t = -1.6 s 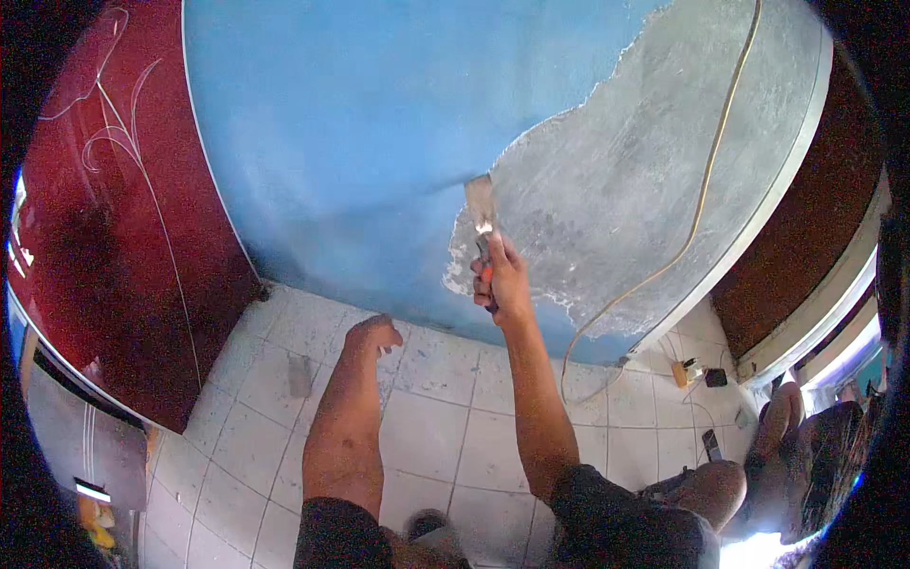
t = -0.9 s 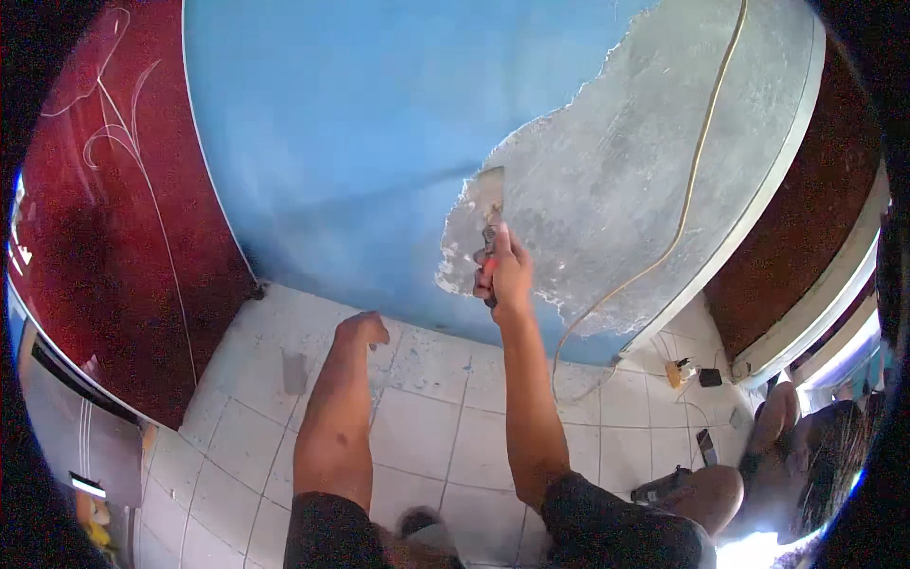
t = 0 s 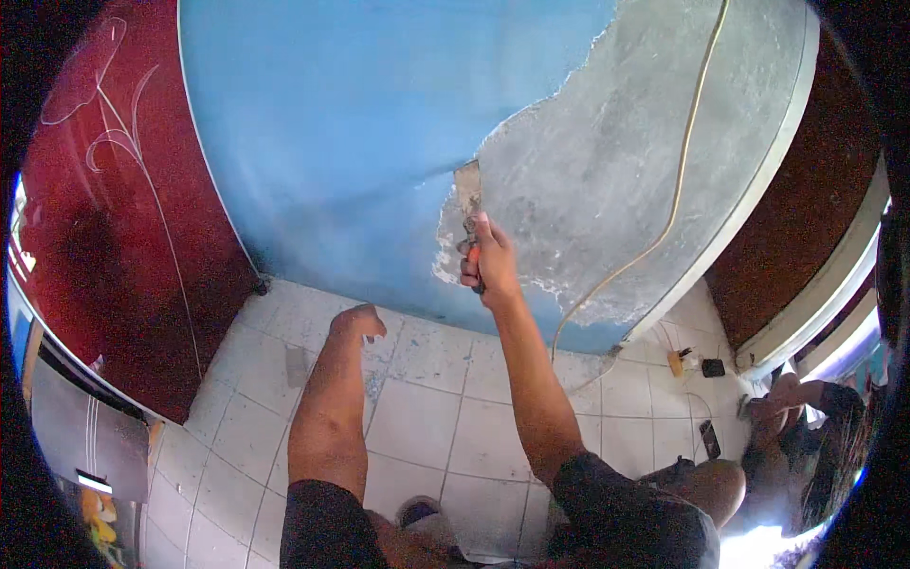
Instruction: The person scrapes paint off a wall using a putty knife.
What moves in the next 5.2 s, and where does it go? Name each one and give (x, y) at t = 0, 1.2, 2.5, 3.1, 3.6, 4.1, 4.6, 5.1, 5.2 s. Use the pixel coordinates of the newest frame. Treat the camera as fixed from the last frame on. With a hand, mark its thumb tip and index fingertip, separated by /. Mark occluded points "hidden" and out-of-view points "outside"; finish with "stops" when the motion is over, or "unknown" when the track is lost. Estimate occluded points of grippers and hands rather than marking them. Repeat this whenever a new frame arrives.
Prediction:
putty knife with black and orange handle: (471, 222) (482, 245) (445, 232) (482, 233) (492, 223) (482, 237) (478, 230) (486, 214) (489, 235)
right hand: (482, 222)/(469, 231) (491, 234)/(475, 239) (463, 222)/(444, 230) (491, 230)/(475, 238) (498, 222)/(482, 228) (494, 231)/(475, 242) (489, 220)/(472, 233) (497, 209)/(481, 221) (501, 218)/(483, 229)

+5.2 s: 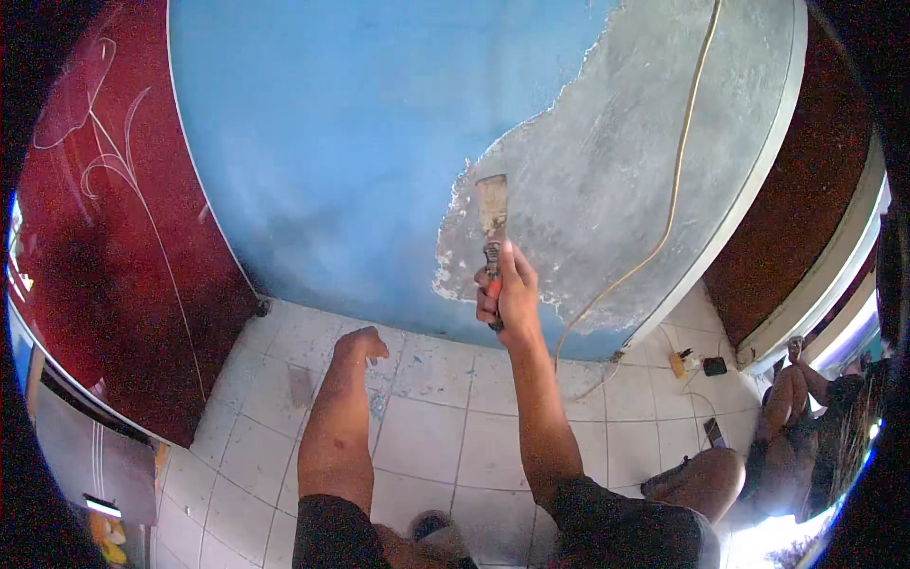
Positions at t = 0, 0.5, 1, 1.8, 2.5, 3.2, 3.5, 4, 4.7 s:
putty knife with black and orange handle: (493, 248) (493, 210) (469, 232) (483, 239) (499, 215) (471, 240) (482, 251) (493, 192) (481, 180)
right hand: (505, 230)/(487, 242) (510, 207)/(491, 213) (488, 218)/(464, 232) (494, 225)/(473, 235) (504, 212)/(484, 221) (488, 225)/(469, 240) (500, 230)/(482, 238) (514, 195)/(496, 208) (500, 176)/(478, 186)

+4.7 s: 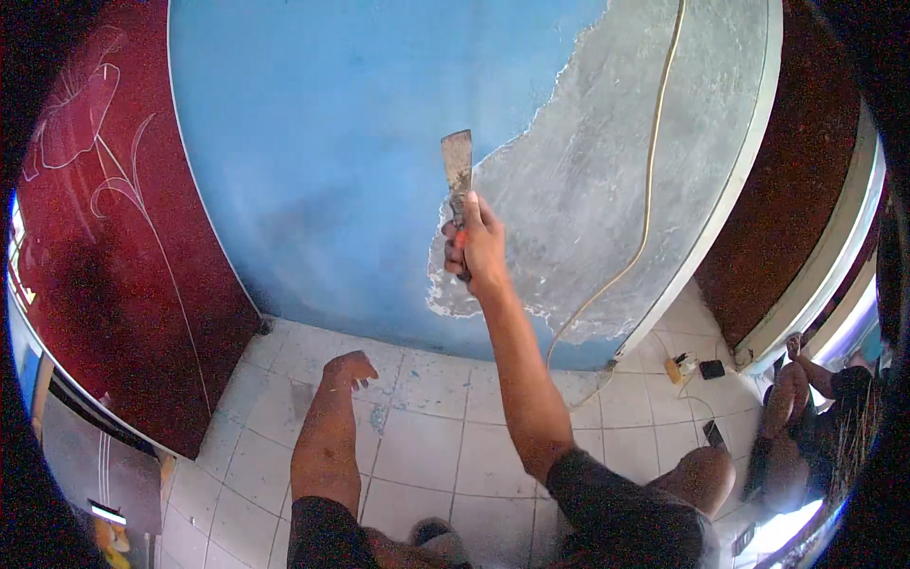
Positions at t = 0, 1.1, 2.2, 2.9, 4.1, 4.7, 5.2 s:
putty knife with black and orange handle: (459, 203) (495, 223) (475, 251) (478, 242) (471, 211) (455, 224) (474, 254)
left hand: (373, 377)/(367, 378) (388, 374)/(383, 374) (374, 377)/(368, 379) (391, 372)/(383, 373) (374, 374)/(366, 376) stops
right hand: (476, 199)/(458, 209) (508, 218)/(490, 233) (496, 226)/(474, 235) (495, 225)/(473, 232) (489, 214)/(473, 223) (471, 219)/(455, 234) (482, 236)/(464, 246)

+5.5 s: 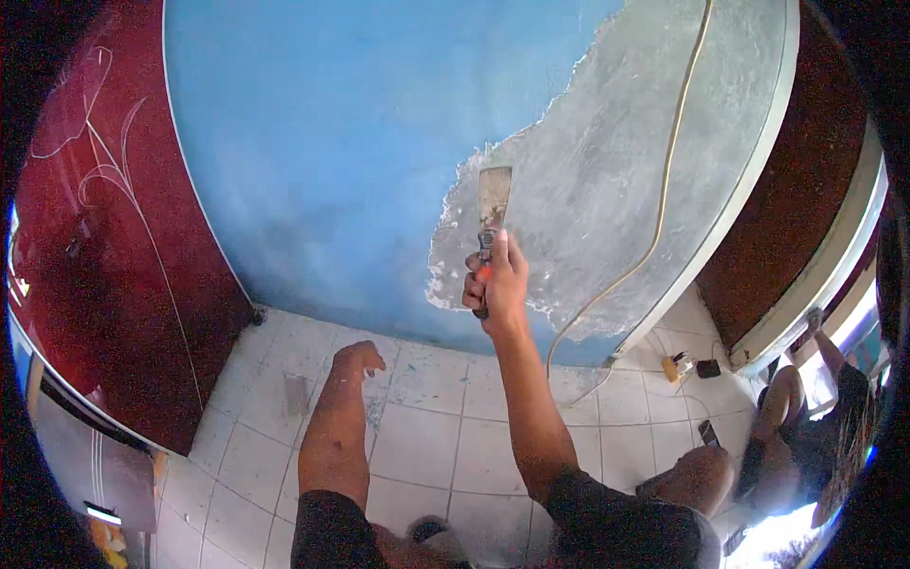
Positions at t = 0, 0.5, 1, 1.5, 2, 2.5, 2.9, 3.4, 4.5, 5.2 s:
putty knife with black and orange handle: (488, 239) (499, 198) (488, 233) (490, 220) (520, 208) (493, 231) (508, 218) (509, 232) (521, 199) (497, 215)
right hand: (505, 221)/(485, 231) (509, 196)/(487, 201) (510, 211)/(488, 223) (505, 210)/(488, 224) (519, 202)/(502, 213) (516, 210)/(495, 219) (522, 209)/(500, 218) (525, 221)/(506, 229) (533, 194)/(515, 203) (512, 209)/(491, 213)

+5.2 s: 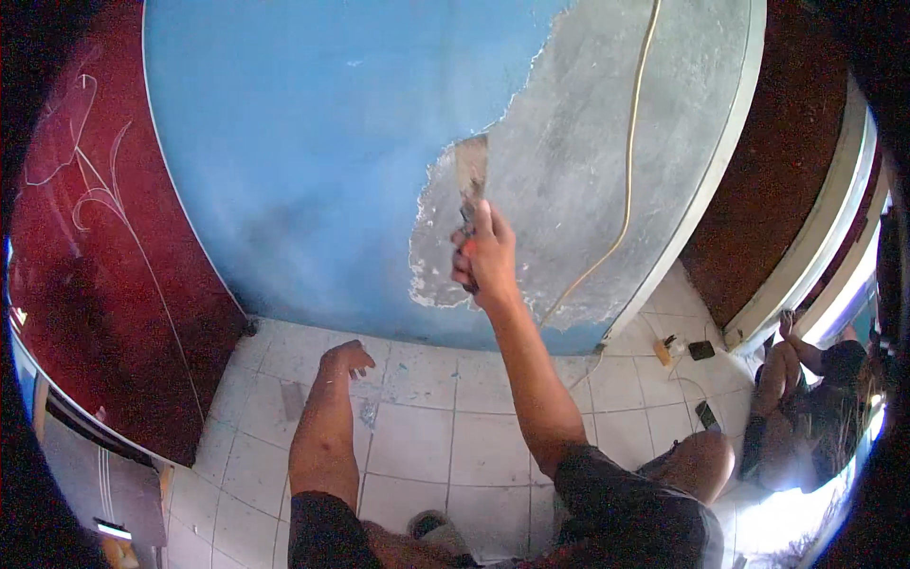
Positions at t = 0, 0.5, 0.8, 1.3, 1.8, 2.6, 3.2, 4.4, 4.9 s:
putty knife with black and orange handle: (469, 209) (495, 195) (492, 217) (497, 188) (497, 189) (520, 209) (502, 214) (505, 203) (499, 177)
right hand: (482, 202)/(464, 208) (510, 188)/(490, 200) (501, 200)/(487, 211) (511, 179)/(491, 190) (507, 181)/(490, 190) (527, 188)/(510, 196) (518, 193)/(500, 203) (528, 183)/(507, 194) (516, 167)/(496, 173)

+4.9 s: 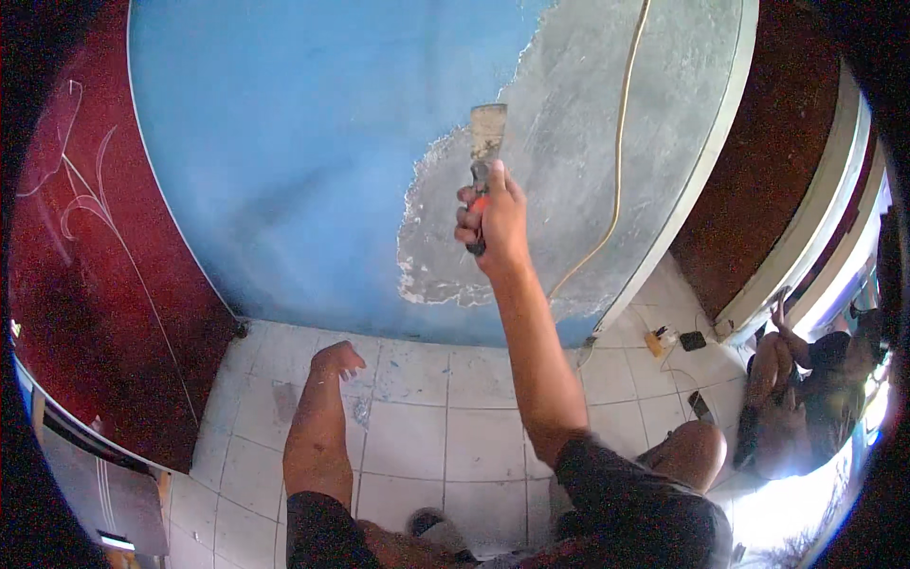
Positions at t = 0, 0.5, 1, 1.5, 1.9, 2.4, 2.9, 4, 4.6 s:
putty knife with black and orange handle: (482, 175) (498, 168) (475, 183) (493, 198) (517, 152) (532, 173) (504, 143) (507, 142) (512, 138)
right hand: (499, 165)/(479, 171) (504, 161)/(482, 167) (495, 177)/(476, 186) (510, 179)/(488, 190) (530, 142)/(512, 152) (553, 147)/(532, 155) (520, 133)/(498, 142) (530, 141)/(509, 150) (535, 135)/(517, 149)

